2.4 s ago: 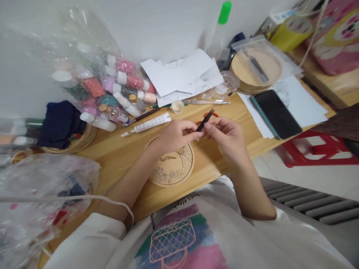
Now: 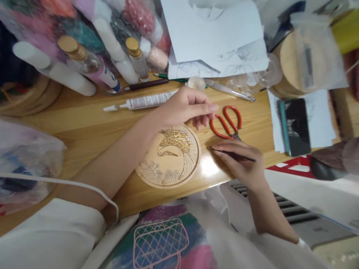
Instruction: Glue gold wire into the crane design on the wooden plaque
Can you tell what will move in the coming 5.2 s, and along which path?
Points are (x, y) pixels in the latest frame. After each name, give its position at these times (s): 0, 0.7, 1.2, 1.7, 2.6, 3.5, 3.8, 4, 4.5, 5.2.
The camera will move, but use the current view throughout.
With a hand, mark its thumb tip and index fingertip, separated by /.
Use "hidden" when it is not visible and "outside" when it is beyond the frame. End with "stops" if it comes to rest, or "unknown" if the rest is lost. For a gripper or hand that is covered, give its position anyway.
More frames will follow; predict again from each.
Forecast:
black tweezers: (233, 154) (215, 140) (218, 141) (217, 142) (216, 143) (232, 121) (235, 113) (231, 115) (205, 114) (207, 110)
left hand: (220, 108)/(213, 119) (216, 101)/(217, 111) (217, 99)/(216, 109) (217, 99)/(215, 110) (216, 99)/(216, 110) (213, 100)/(215, 108) (232, 80)/(232, 94) (207, 129)/(202, 133) (192, 169)/(188, 143) (194, 169)/(188, 143)
right hand: (216, 152)/(212, 150) (199, 146)/(194, 148) (202, 146)/(196, 147) (200, 146)/(194, 148) (200, 147)/(194, 148) (207, 127)/(205, 123) (212, 117)/(213, 119) (210, 119)/(211, 121) (188, 113)/(184, 112) (189, 114)/(188, 114)

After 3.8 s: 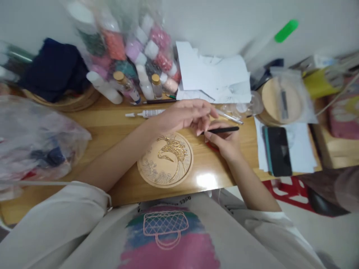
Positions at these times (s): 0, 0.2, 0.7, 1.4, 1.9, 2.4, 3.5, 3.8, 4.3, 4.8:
black tweezers: (221, 130) (218, 132) (200, 128) (201, 126) stops
left hand: (216, 108)/(216, 117) (196, 138)/(194, 141) (185, 173)/(184, 150) stops
right hand: (203, 131)/(205, 133) (203, 133)/(204, 134) (186, 126)/(184, 125) (188, 126)/(187, 126) stops

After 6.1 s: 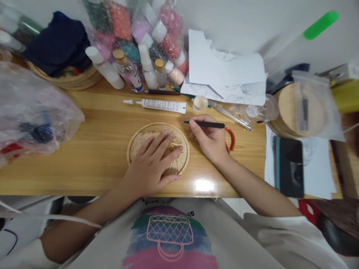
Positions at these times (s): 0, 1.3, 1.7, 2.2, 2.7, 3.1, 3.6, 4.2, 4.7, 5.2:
black tweezers: (205, 123) (205, 124) (206, 124) (205, 124) (205, 124) (205, 124) (204, 123) (227, 152) (200, 188) outside
left hand: (179, 173)/(181, 150) (181, 175)/(179, 149) (180, 174)/(181, 149) (179, 173)/(181, 149) (165, 157)/(169, 140) (147, 124)/(148, 122) (143, 119)/(148, 126) (106, 162)/(129, 159) (144, 176)/(146, 178) (135, 198)/(140, 196)
right hand: (189, 121)/(189, 123) (191, 121)/(189, 123) (190, 122)/(189, 123) (190, 121)/(189, 123) (189, 122)/(189, 123) (189, 123)/(189, 124) (189, 123)/(188, 124) (208, 146)/(205, 139) (189, 181)/(188, 171) outside/(190, 248)

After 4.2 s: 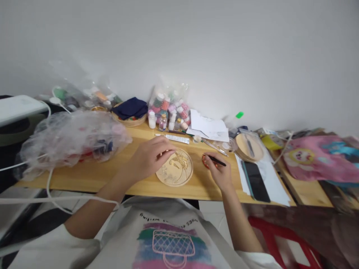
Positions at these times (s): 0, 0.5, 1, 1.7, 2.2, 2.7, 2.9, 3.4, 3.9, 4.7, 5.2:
black tweezers: (215, 160) (204, 184) (215, 197) (190, 195) (193, 181) (199, 171) (199, 164) (194, 153) (194, 157) stops
round wooden crane plaque: (174, 167) (174, 167) (174, 167) (174, 167) (174, 167) (176, 172) (182, 175) (190, 172) stops
thin gold wire: hidden hidden hidden (176, 184) (181, 174) (166, 159) (167, 161) (173, 158) (183, 152) (184, 156) (184, 155)
left hand: (173, 149)/(175, 153) (170, 175)/(170, 178) (171, 179)/(170, 184) (171, 181)/(169, 188) (167, 173)/(171, 179) (161, 162)/(159, 168) (163, 160)/(163, 167) (170, 158)/(170, 165) (180, 150)/(179, 155) (182, 154)/(183, 159) (182, 154)/(181, 157)
right hand: (206, 156)/(203, 155) (197, 178)/(195, 176) (210, 195)/(206, 186) (183, 186)/(180, 185) (185, 175)/(183, 175) (194, 171)/(192, 164) (195, 164)/(191, 160) (188, 153)/(186, 154) (186, 154)/(184, 155) stops

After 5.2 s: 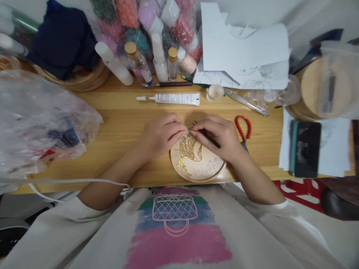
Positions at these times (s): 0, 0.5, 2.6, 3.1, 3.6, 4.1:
black tweezers: (207, 135) (207, 136) (206, 144) (204, 139) (201, 138) (207, 137)
left hand: (185, 130)/(186, 132) (185, 130)/(186, 132) (161, 141)/(166, 152) (175, 133)/(174, 141) (178, 133)/(176, 142) (177, 131)/(177, 136)

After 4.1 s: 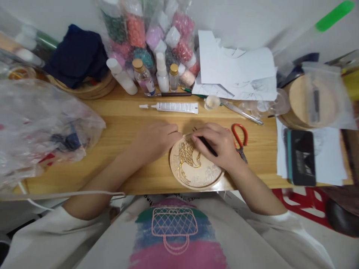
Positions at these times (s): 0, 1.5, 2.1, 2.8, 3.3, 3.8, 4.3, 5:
black tweezers: (205, 143) (199, 148) (211, 133) (209, 139) stops
right hand: (194, 137)/(191, 138) (191, 137)/(191, 143) (200, 131)/(196, 128) (195, 139)/(197, 132) stops

